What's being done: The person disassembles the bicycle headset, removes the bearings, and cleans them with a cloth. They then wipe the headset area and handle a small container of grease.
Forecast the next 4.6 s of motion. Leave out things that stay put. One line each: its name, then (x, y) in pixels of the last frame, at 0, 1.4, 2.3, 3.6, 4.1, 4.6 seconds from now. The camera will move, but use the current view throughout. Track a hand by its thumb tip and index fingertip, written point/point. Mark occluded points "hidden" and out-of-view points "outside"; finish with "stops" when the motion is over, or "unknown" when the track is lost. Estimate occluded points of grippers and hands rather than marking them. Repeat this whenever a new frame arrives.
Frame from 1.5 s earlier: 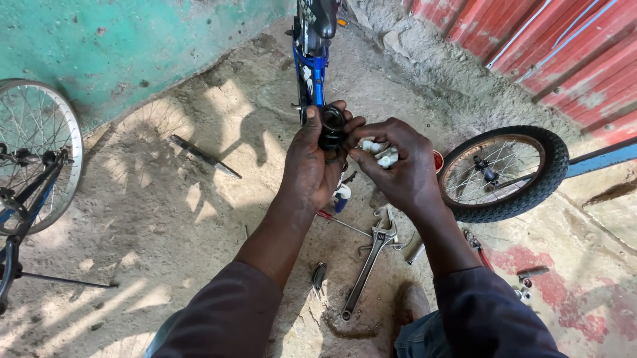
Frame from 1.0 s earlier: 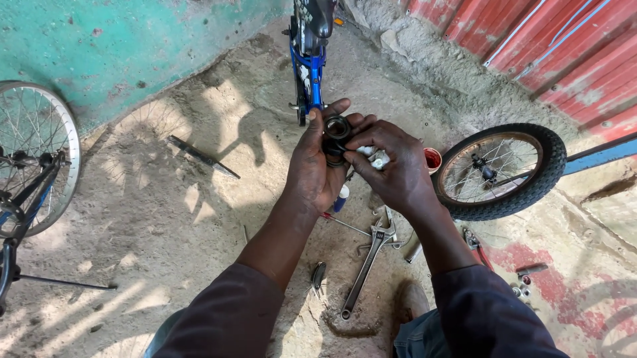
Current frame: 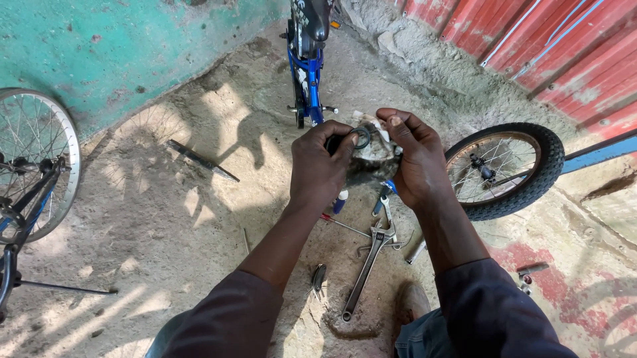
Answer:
stained white cloth: (373, 159) (355, 170) (356, 159) (356, 164) (361, 178) (340, 145)
thin metal washer: (359, 137) hidden hidden hidden hidden (313, 126)
left hand: (353, 135)/(355, 134) (341, 139)/(347, 145) (348, 139)/(347, 143) (349, 150)/(350, 149) (316, 122)/(326, 122) (317, 118)/(331, 118)
right hand: (389, 118)/(382, 112) (350, 135)/(353, 148) (358, 135)/(363, 149) (357, 136)/(363, 150) (373, 127)/(372, 135) (334, 144)/(341, 130)

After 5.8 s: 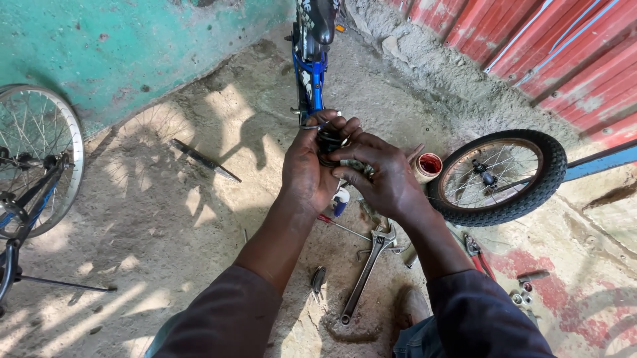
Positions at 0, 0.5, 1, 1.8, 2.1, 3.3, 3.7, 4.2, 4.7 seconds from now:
stained white cloth: (360, 171) (365, 211) (367, 207) (373, 175) (370, 170) (364, 178) (358, 177) (362, 178) (365, 175)
dark metal ring washer: hidden (356, 137) (367, 129) (360, 138) (366, 138) (359, 139) hidden hidden hidden
left hand: (312, 117)/(329, 115) (314, 125)/(316, 134) (359, 134)/(358, 128) (356, 136)/(358, 138) (360, 140)/(364, 144) (354, 139)/(356, 148) (341, 138)/(346, 145) (352, 146)/(354, 153) (349, 149)/(353, 154)
right hand: (332, 171)/(331, 158) (368, 135)/(361, 144) (375, 127)/(371, 134) (382, 128)/(376, 116) (374, 137)/(373, 135) (371, 138)/(370, 150) (364, 141)/(361, 149) (370, 139)/(368, 150) (373, 140)/(373, 154)

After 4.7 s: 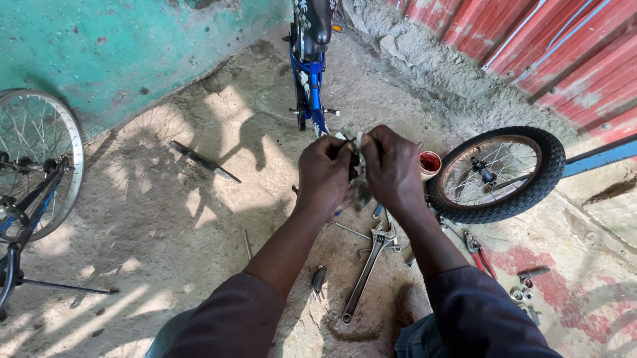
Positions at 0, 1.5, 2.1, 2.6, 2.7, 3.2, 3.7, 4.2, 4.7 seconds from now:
stained white cloth: (360, 174) (364, 174) (359, 189) (365, 180) (362, 176) (355, 175) (359, 176) (363, 184) (356, 180)
dark metal ring washer: hidden (343, 133) (364, 130) (347, 138) hidden hidden hidden hidden hidden
left hand: (344, 149)/(348, 153) (347, 138)/(347, 142) (329, 129)/(331, 143) (340, 137)/(350, 141) (347, 143)/(355, 151) (343, 150)/(355, 146) (350, 152)/(356, 151) (352, 149)/(351, 150) (346, 149)/(346, 151)
right hand: (367, 139)/(367, 153) (355, 141)/(360, 138) (380, 131)/(375, 139) (358, 143)/(361, 142) (358, 142)/(358, 141) (358, 143)/(359, 156) (359, 144)/(361, 158) (365, 132)/(369, 155) (359, 138)/(360, 156)

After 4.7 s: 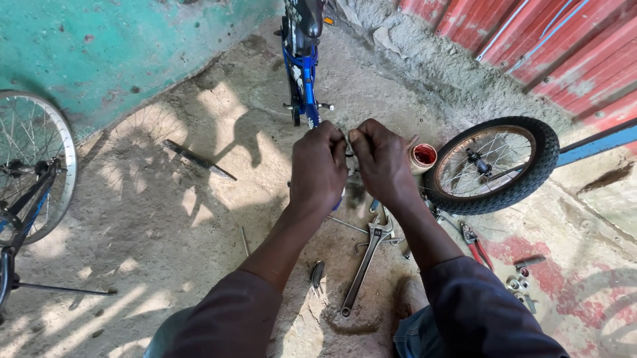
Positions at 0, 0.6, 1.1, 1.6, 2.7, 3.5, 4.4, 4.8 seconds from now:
stained white cloth: (352, 174) (342, 187) (351, 173) (358, 162) (356, 155) (360, 183) (365, 196) (363, 178)
bunch of black headset rings and bearings: hidden hidden hidden hidden (325, 149) (328, 148) (338, 152) (324, 151)
left hand: (341, 143)/(341, 145) (336, 142)/(341, 148) (340, 144)/(337, 149) (348, 143)/(346, 153) (314, 117)/(323, 122) (316, 119)/(325, 124) (328, 129)/(342, 127) (313, 137)/(327, 135)
right hand: (355, 132)/(356, 150) (349, 134)/(351, 149) (354, 133)/(358, 149) (366, 123)/(362, 148) (355, 133)/(355, 128) (335, 149)/(337, 141) (346, 139)/(347, 138) (362, 138)/(351, 134)

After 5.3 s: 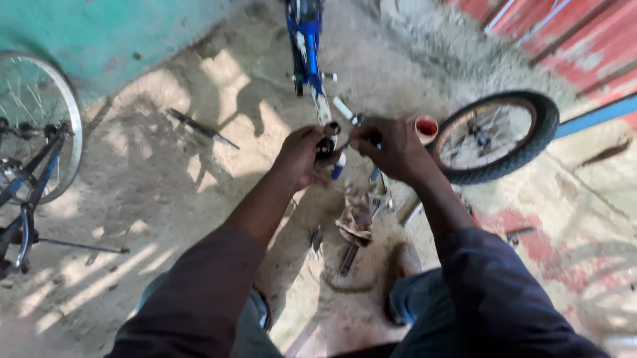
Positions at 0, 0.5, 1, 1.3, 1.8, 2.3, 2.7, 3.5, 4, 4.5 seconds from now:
stained white cloth: (355, 215) (355, 215) (355, 215) (355, 215) (355, 215) (355, 215) (355, 215) (355, 215) (348, 219) (324, 204)
bunch of black headset rings and bearings: (325, 146) (328, 138) (338, 132) (336, 163) (335, 192) (334, 207) (317, 210) (323, 200) stops
folding hex key multi-tool: (317, 240) (317, 240) (317, 240) (317, 240) (317, 240) (317, 240) (317, 240) (310, 275) (281, 231) (281, 231)
left hand: (318, 129)/(331, 133) (315, 124)/(328, 120) (321, 100)/(350, 120) (343, 93)/(354, 104) (386, 149)/(362, 145) (324, 170)/(311, 162) (315, 156)/(303, 153) (316, 150)/(303, 147) (318, 155)/(302, 150) (308, 174)/(310, 165)
right hand: (360, 146)/(358, 139) (353, 140)/(347, 132) (324, 145)/(331, 120) (364, 123)/(356, 130) (396, 132)/(385, 138) (328, 207)/(330, 204) (318, 209)/(319, 207) (299, 268)/(304, 267) (341, 209)/(367, 202) (331, 201)/(336, 200)

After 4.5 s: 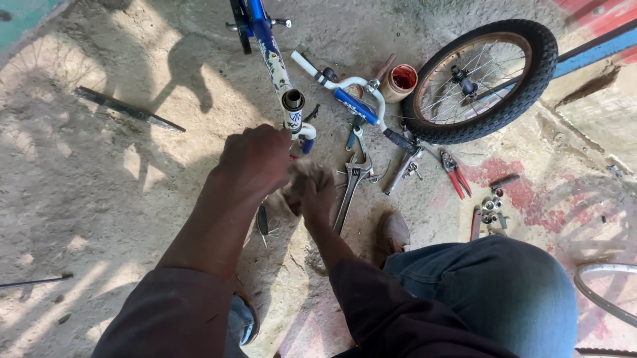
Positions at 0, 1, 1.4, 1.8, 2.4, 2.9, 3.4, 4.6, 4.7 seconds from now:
stained white cloth: (302, 187) (320, 235) (326, 252) (330, 230) (338, 195) (333, 151) hidden (363, 194) (358, 184)
large adjustable wrench: (347, 199) (347, 189) (351, 180) (361, 168) (370, 146) stops
L-shaped Allen key: (379, 177) (385, 164) (388, 158) (427, 159) (448, 113) stops
white handlebar with blue pad: (356, 103) (356, 103) (356, 103) (356, 103) (346, 109) (353, 83) (350, 90) (343, 92) (343, 92)
round jar lid: hidden (363, 100) (363, 100) (363, 100) (363, 100) (333, 88) (344, 116) (361, 158) (356, 144)
left hand: (276, 163)/(277, 150) (341, 228)/(328, 218) (339, 219)/(334, 212) (343, 216)/(336, 209) (339, 156)/(342, 155) (333, 115)/(328, 103) (338, 139)/(335, 140) (364, 164)/(365, 159) (356, 150)/(360, 151)
right hand: (310, 182)/(315, 179) (369, 180)/(371, 174) (382, 186)/(382, 187) (419, 196)/(420, 197) (370, 149)/(385, 128) (376, 124)/(381, 125) (374, 129)/(378, 130) (380, 99)/(399, 67) (386, 93)/(408, 66)

